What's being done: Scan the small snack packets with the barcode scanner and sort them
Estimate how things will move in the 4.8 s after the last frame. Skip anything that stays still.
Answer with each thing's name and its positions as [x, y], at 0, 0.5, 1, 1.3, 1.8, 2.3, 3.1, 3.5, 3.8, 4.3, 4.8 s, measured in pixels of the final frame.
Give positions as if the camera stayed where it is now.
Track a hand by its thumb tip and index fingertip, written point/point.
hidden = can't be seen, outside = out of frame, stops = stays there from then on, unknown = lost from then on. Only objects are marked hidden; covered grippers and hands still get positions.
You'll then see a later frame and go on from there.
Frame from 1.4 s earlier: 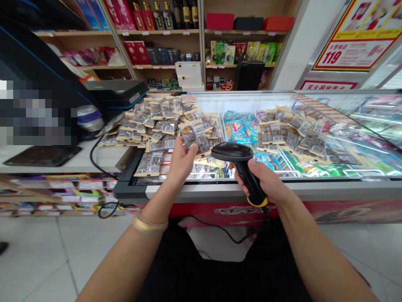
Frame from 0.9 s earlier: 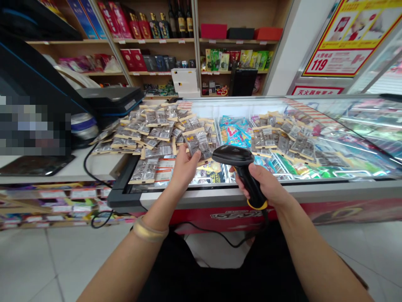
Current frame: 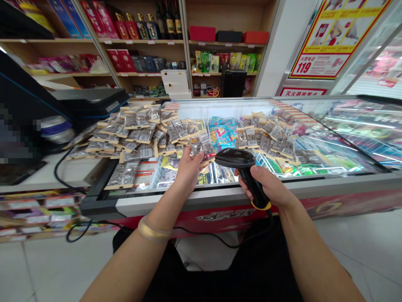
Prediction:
black and yellow barcode scanner: [245, 171] [284, 153] [307, 138] [301, 139] [307, 134] [222, 156] [189, 173] [190, 173] [190, 173] [194, 170] [248, 169]
small clear snack packet with tan edges: [201, 147] [229, 128] [262, 126] [262, 133] hidden hidden hidden hidden hidden hidden hidden
small clear snack packet with tan edges: [123, 174] [123, 174] [123, 174] [123, 174] [123, 174] [127, 176] [134, 179] [142, 178] [143, 177] [134, 168] [205, 142]
left hand: [205, 152]/[198, 148] [226, 130]/[218, 121] [270, 136]/[255, 118] [271, 144]/[259, 123] [260, 135]/[250, 119] [142, 157]/[138, 148] [130, 186]/[130, 178] [136, 191]/[143, 166] [138, 188]/[143, 164] [133, 154]/[147, 156] [205, 135]/[202, 134]
right hand: [251, 166]/[237, 177] [300, 145]/[268, 153] [329, 123]/[294, 133] [322, 121]/[286, 133] [325, 117]/[294, 130] [230, 142]/[213, 155] [190, 162]/[184, 171] [189, 162]/[183, 170] [188, 164]/[183, 171] [195, 159]/[186, 168] [256, 161]/[237, 169]

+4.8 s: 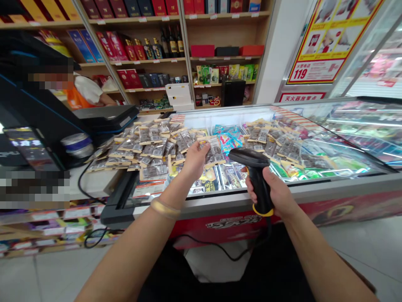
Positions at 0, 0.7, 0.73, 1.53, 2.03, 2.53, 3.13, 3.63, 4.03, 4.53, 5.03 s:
black and yellow barcode scanner: [255, 174] [254, 178] [254, 178] [310, 138] [307, 136] [208, 134] [195, 148] [189, 151] [189, 152] [188, 152] [200, 143]
small clear snack packet with tan edges: [212, 151] [215, 151] [215, 151] [269, 125] hidden hidden hidden hidden hidden hidden hidden
small clear snack packet with tan edges: hidden hidden hidden hidden hidden hidden [148, 133] [152, 132] [156, 134] [156, 134] [158, 124]
left hand: [211, 144]/[209, 143] [215, 143]/[211, 144] [215, 143]/[211, 144] [266, 126]/[260, 121] [244, 123]/[245, 117] [141, 128]/[134, 123] [155, 137]/[146, 135] [143, 132]/[149, 137] [148, 134]/[153, 139] [149, 134]/[153, 138] [152, 128]/[155, 132]
right hand: [262, 167]/[244, 175] [257, 170]/[244, 181] [257, 170]/[244, 180] [324, 125]/[302, 135] [322, 122]/[294, 133] [209, 115]/[200, 134] [194, 132]/[186, 146] [189, 138]/[182, 153] [189, 140]/[182, 155] [186, 142]/[183, 156] [206, 128]/[190, 144]

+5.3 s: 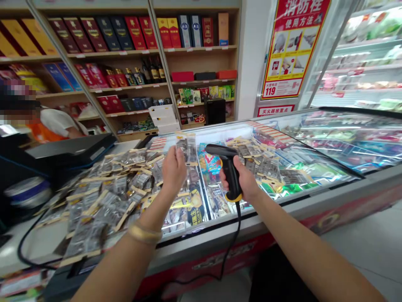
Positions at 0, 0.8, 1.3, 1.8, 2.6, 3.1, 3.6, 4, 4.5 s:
black and yellow barcode scanner: [228, 165] [278, 160] [260, 156] [210, 174] [227, 173] [237, 183] [237, 183] [285, 151] [282, 154]
small clear snack packet with tan edges: [186, 148] [242, 148] hidden hidden hidden hidden hidden hidden hidden
small clear snack packet with tan edges: hidden hidden [110, 221] [99, 225] [134, 190] [180, 167] [213, 150] [233, 140] [257, 147]
left hand: [179, 150]/[181, 157] [244, 150]/[238, 142] [198, 155]/[197, 144] [100, 231]/[74, 222] [138, 184]/[128, 181] unknown
right hand: [233, 153]/[218, 165] [286, 146]/[265, 155] [269, 145]/[250, 155] [211, 163]/[205, 175] [229, 162]/[220, 173] [239, 174]/[230, 185] [240, 174]/[229, 183] [295, 140]/[273, 150] [292, 142]/[274, 152]

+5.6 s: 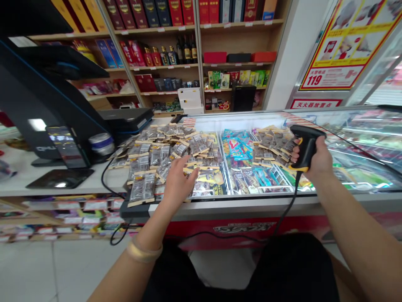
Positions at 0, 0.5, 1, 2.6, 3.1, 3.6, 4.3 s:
black and yellow barcode scanner: [307, 143] [288, 142] [226, 170] [324, 141] [308, 140] [309, 134] [243, 138]
small clear snack packet with tan edges: hidden [187, 176] [173, 164] hidden [278, 139] hidden hidden
left hand: [196, 168]/[190, 157] [194, 182]/[188, 174] [169, 159]/[175, 159] unknown
right hand: [322, 136]/[297, 143] [301, 130]/[277, 141] [226, 163]/[216, 170] [345, 129]/[310, 139] [323, 126]/[300, 138] [324, 120]/[299, 131] [252, 122]/[236, 137]

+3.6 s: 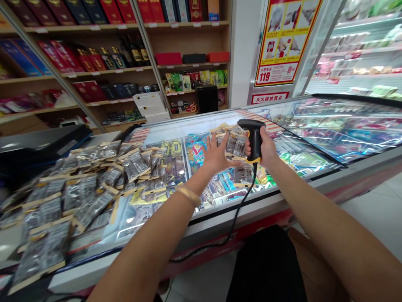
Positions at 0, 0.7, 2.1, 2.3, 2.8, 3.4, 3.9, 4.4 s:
black and yellow barcode scanner: [254, 136] [183, 155] [181, 174] [194, 176] [195, 180] [199, 173] [257, 142] [256, 146]
small clear snack packet with tan edges: hidden [124, 170] [139, 160] [156, 156] [162, 157] [163, 154] [217, 137] hidden
left hand: [242, 165]/[227, 134] [133, 166]/[123, 158] [137, 160]/[139, 166] [154, 157]/[154, 163] [160, 159]/[161, 164] [163, 157]/[164, 157] [217, 140]/[209, 130] [220, 147]/[215, 138]
right hand: [262, 120]/[245, 134] [186, 136]/[177, 154] [180, 164]/[178, 176] [196, 165]/[192, 177] [195, 169]/[190, 181] [201, 159]/[193, 173] [269, 126]/[248, 141] [265, 132]/[247, 144]

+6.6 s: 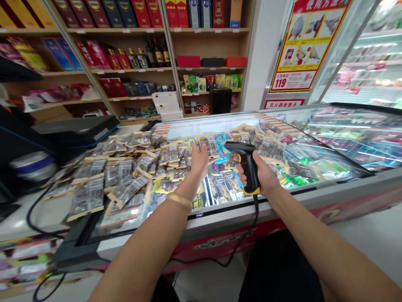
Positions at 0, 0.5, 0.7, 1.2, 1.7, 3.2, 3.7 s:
black and yellow barcode scanner: [246, 162] [242, 167] [242, 167] [243, 165] [288, 139] [192, 185] [182, 189]
small clear snack packet with tan edges: [208, 146] [208, 147] [208, 147] [209, 146] [243, 133] hidden hidden
left hand: [205, 144]/[204, 143] [204, 147]/[204, 146] [204, 147]/[205, 146] [205, 146]/[205, 145] [247, 131]/[240, 121] [140, 192]/[129, 177] [141, 192]/[123, 176]
right hand: [252, 146]/[236, 158] [245, 153]/[234, 166] [244, 155]/[234, 167] [245, 148]/[233, 163] [301, 123]/[278, 138] [190, 169]/[182, 183] [181, 175]/[176, 189]

